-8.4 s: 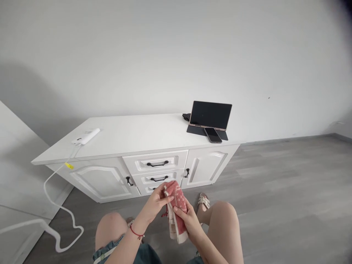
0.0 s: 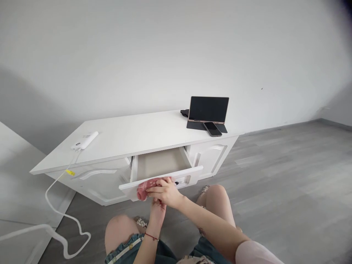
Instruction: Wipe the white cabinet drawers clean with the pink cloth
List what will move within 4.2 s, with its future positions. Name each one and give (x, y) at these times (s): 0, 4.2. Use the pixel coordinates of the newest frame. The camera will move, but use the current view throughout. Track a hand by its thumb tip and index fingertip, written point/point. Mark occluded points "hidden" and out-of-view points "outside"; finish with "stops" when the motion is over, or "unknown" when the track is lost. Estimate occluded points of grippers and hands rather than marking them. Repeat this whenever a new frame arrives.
pink cloth: (150, 188) (208, 186)
white top drawer with black handle: (163, 181) (159, 161)
left hand: (162, 191)/(160, 189) (163, 177)/(161, 176)
right hand: (151, 197)/(146, 196) (208, 186)/(209, 187)

